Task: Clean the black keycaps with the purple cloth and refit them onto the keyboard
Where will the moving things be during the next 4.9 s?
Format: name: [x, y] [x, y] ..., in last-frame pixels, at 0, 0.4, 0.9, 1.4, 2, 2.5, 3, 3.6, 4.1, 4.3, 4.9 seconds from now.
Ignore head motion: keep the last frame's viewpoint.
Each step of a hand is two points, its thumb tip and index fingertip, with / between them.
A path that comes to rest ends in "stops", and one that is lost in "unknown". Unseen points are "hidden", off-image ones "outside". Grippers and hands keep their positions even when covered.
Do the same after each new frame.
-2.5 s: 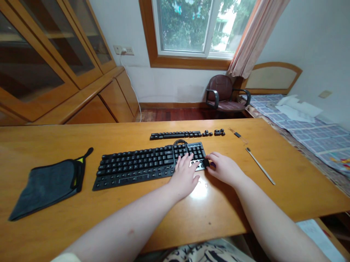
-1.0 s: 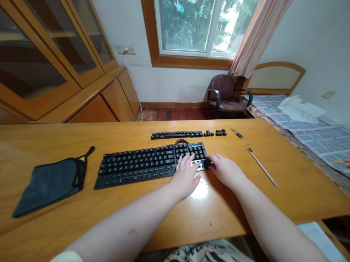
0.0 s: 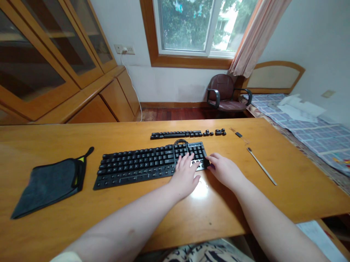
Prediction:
purple cloth: hidden hidden hidden [212, 164] [214, 163] [225, 181] [226, 180] hidden hidden hidden hidden
right hand: [210, 166]/[205, 159] [210, 166]/[205, 159] [209, 166]/[205, 162] [205, 165]/[206, 161] [207, 165]/[208, 161] [211, 164]/[209, 157] [209, 163]/[208, 156] [206, 165]/[206, 158] [207, 165]/[207, 159] [207, 165]/[207, 160] [205, 169]/[207, 168]

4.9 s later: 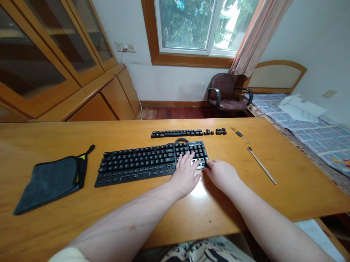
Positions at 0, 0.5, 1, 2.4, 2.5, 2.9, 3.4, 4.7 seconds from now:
purple cloth: hidden [227, 168] [231, 143] [205, 176] [203, 168] [204, 165] [200, 175] [194, 173]
small black keycap: [224, 129] [224, 129] [224, 128] [196, 157] stops
left hand: [199, 175]/[201, 162] [198, 175]/[201, 163] [198, 175]/[201, 162] [194, 162]/[196, 157] [194, 161]/[195, 157] [195, 162]/[195, 157] [195, 162]/[195, 157] [194, 161]/[194, 159]
right hand: [205, 168]/[207, 166] [227, 144]/[225, 145] [225, 127]/[226, 128] [199, 156]/[197, 153] [203, 154]/[200, 149] [205, 151]/[205, 145] [202, 152]/[202, 157] [197, 160]/[197, 158]

